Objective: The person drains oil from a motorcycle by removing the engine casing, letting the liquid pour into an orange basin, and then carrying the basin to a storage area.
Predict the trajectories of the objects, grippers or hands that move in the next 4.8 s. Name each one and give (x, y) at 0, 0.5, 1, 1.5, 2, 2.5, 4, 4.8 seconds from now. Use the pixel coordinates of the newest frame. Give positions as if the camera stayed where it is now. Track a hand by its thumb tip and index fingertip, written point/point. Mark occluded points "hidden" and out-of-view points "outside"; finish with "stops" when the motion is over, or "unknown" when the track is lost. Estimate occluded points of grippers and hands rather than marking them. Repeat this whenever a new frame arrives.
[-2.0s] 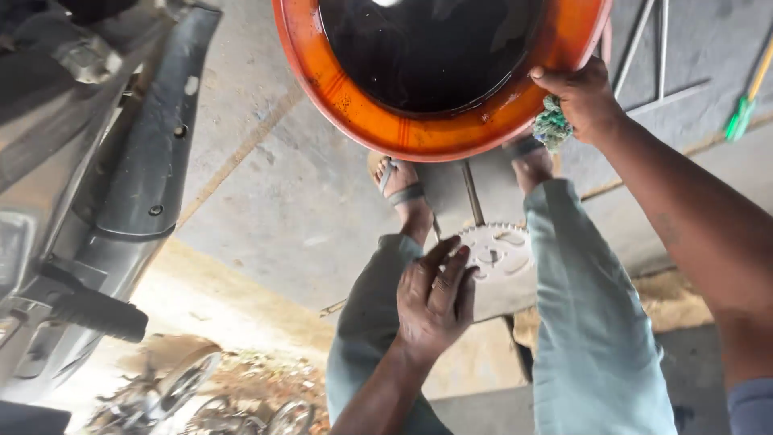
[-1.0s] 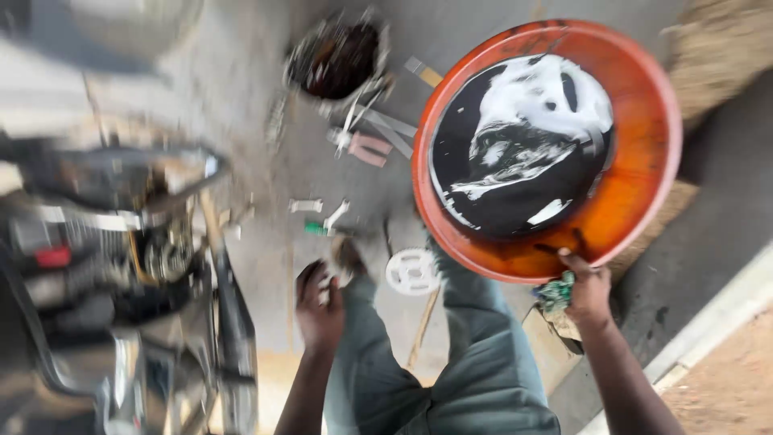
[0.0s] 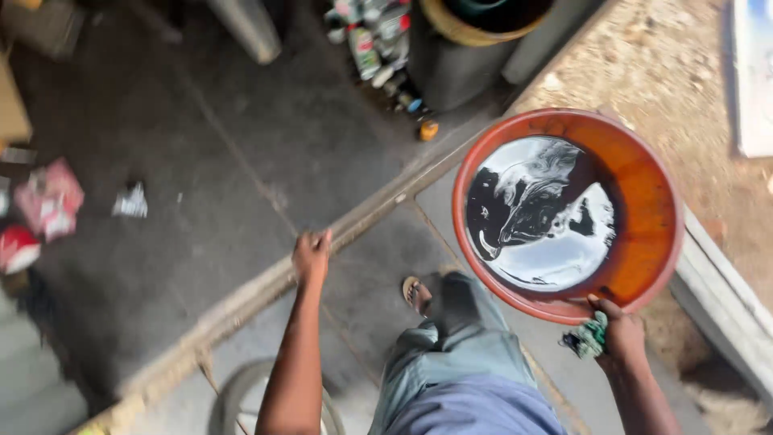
orange plastic basin: (568, 216) (502, 148) (488, 112) (442, 87) (440, 53) (443, 52) (437, 72) (437, 61)
green rag: (586, 337) (452, 241) (374, 158) (345, 112) (370, 80) (389, 78) (395, 99) (395, 92)
brown basin with nested teal bowl: (486, 12) (486, 12) (458, 19) outside outside outside outside outside
left hand: (329, 235)/(313, 235) (345, 12)/(339, 16) outside outside outside outside outside outside
right hand: (595, 297)/(592, 290) (485, 216)/(480, 217) (412, 150)/(427, 159) (379, 108)/(392, 118) (400, 74)/(415, 82) (420, 69)/(433, 77) (425, 84)/(440, 108) (424, 76)/(442, 97)

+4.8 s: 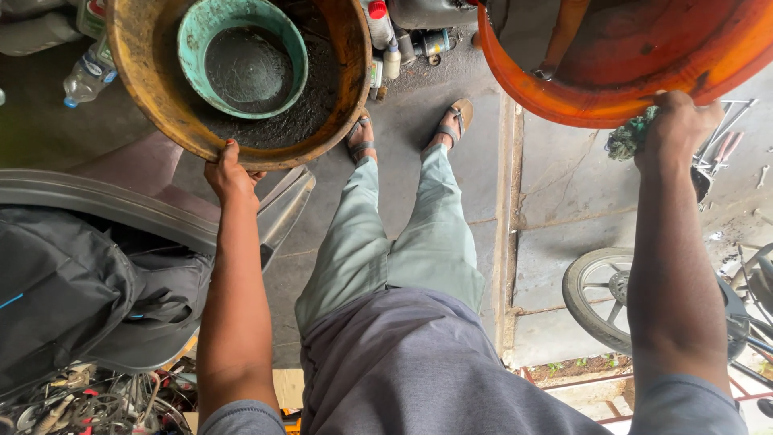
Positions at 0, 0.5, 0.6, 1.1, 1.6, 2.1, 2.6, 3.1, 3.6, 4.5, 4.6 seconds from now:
orange plastic basin: (622, 46) (624, 47) (624, 48) (629, 16) outside outside outside outside outside stops
green rag: (629, 135) (632, 137) (632, 136) (651, 133) (671, 127) (680, 127) (684, 130) (692, 124) (700, 121) (707, 119) (711, 117)
brown basin with nested teal bowl: (239, 60) (240, 66) (238, 69) (259, 100) (276, 121) (277, 122) (285, 123) stops
left hand: (230, 139)/(231, 141) (231, 140)/(232, 141) (231, 141)/(232, 141) (233, 140)/(237, 142) (237, 148)/(241, 150) (235, 144)/(240, 146) (240, 145)/(244, 144) stops
right hand: (664, 96)/(699, 85) (668, 96)/(699, 80) (669, 95)/(703, 78) (682, 89)/(727, 65) (701, 81)/(750, 61) (712, 81)/(760, 65) (716, 81)/(767, 65) (728, 72)/outside (735, 67)/outside (749, 64)/outside (753, 63)/outside

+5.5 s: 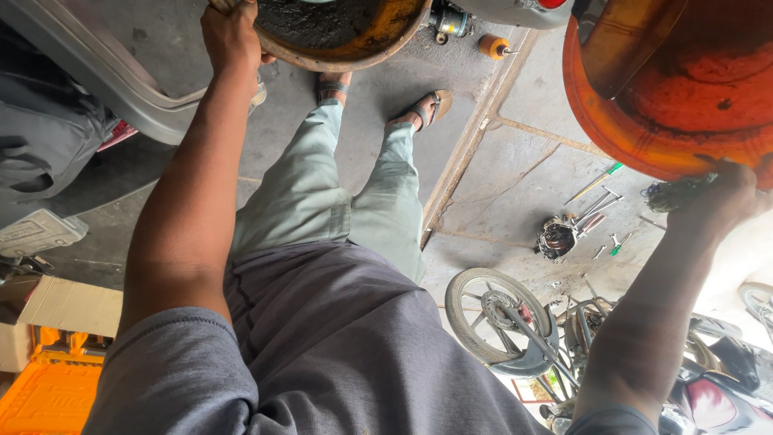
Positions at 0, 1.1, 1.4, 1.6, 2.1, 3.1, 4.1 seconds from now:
right hand: (725, 162)/(754, 165) (724, 160)/(746, 159) (730, 161)/(735, 154) (737, 159)/(727, 152) (736, 159)/(726, 146) (738, 157)/(728, 144) (730, 154)/(721, 143)

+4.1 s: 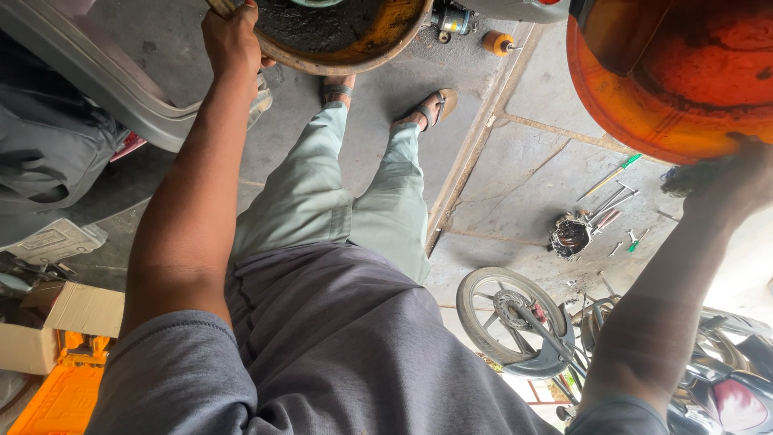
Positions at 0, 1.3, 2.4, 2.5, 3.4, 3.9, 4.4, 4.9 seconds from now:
orange plastic basin: (682, 64) (679, 63) (682, 63) (679, 65) (678, 63) (674, 68) (676, 81) (685, 103)
green rag: (687, 180) (689, 174) (693, 174) (690, 176) (692, 172) (687, 173) (679, 172) (674, 169)
brown basin with nested teal bowl: (322, 24) (325, 25) (325, 27) (324, 29) (327, 26) (325, 24) outside outside
left hand: (251, 5)/(257, 13) (255, 3)/(257, 12) (254, 3)/(255, 15) (253, 4)/(256, 14) (255, 2)/(258, 13) (257, 1)/(261, 10) outside/(260, 0) outside
right hand: (746, 143)/(736, 132) (748, 133)/(716, 146) (753, 134)/(720, 152) (752, 131)/(717, 153) (763, 136)/(724, 139) (747, 136)/(721, 138) (735, 132)/(715, 137) (748, 137)/(771, 128)

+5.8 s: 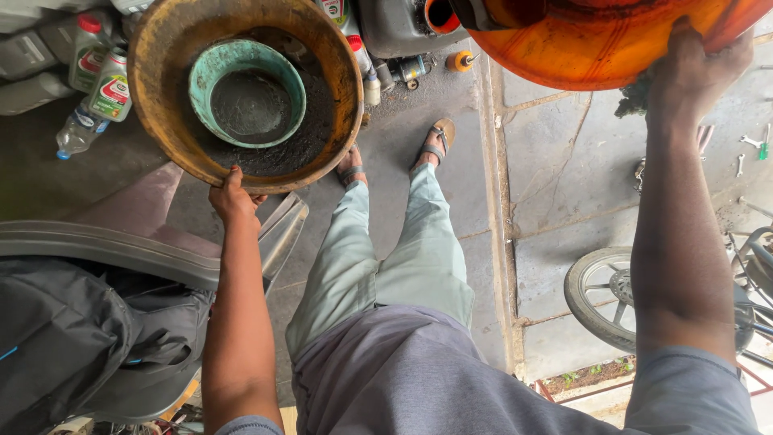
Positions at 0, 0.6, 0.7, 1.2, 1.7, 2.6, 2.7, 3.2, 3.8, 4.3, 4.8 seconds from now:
orange plastic basin: (606, 34) (600, 32) (600, 32) (592, 28) (593, 19) outside outside outside (588, 3) (592, 14) (593, 20)
green rag: (634, 98) (629, 97) (630, 96) (633, 93) (644, 87) (667, 72) (668, 71) (670, 71) (656, 76) (645, 83) (640, 85)
brown basin with nested teal bowl: (245, 85) (249, 89) (249, 91) (249, 100) (254, 115) (276, 140) (276, 141) (279, 144) (276, 143) (270, 137) (267, 134)
right hand: (685, 38)/(698, 14) (680, 35)/(704, 1) (679, 31)/(704, 5) (680, 21)/(686, 20) (685, 18)/(671, 16) (696, 8)/(674, 12) (698, 8)/(676, 13) (698, 9)/(678, 15) (688, 8)/(666, 14) (684, 8)/(663, 14) (681, 12)/(660, 17)

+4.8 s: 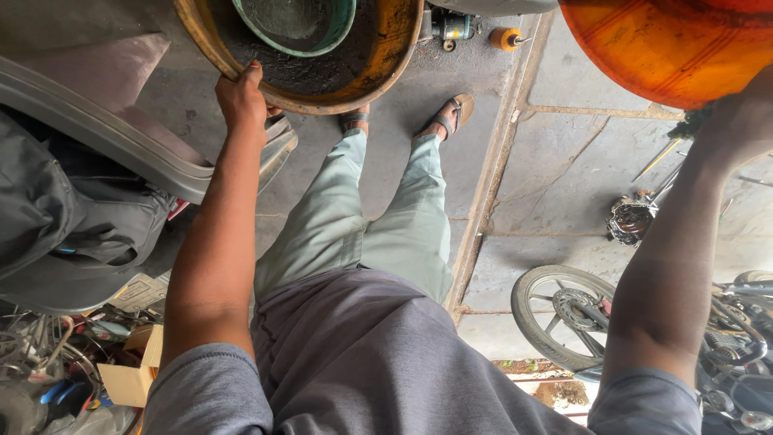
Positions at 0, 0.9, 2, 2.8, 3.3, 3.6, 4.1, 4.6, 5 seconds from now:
orange plastic basin: (674, 41) (669, 51) (665, 56) (664, 58) (633, 67) (604, 92) (576, 91) (593, 83) (604, 106)
green rag: (687, 126) (680, 126) (674, 126) (669, 125) (612, 134) (543, 147) (528, 174) (541, 180) (555, 193)
brown basin with nested teal bowl: (298, 36) (302, 34) (302, 35) (303, 33) outside outside outside outside outside
left hand: (256, 61)/(255, 67) (258, 61)/(256, 65) (260, 60)/(257, 67) (260, 60)/(257, 63) (264, 47)/(262, 52) (273, 29)/(265, 23) outside outside outside
right hand: (763, 65)/(739, 63) (767, 34)/(735, 36) (747, 70)/(721, 83) (735, 79)/(714, 91) (663, 104)/(682, 97) (578, 129)/(578, 126) (561, 149)/(552, 132) (574, 159)/(572, 149) (589, 173)/(587, 164)

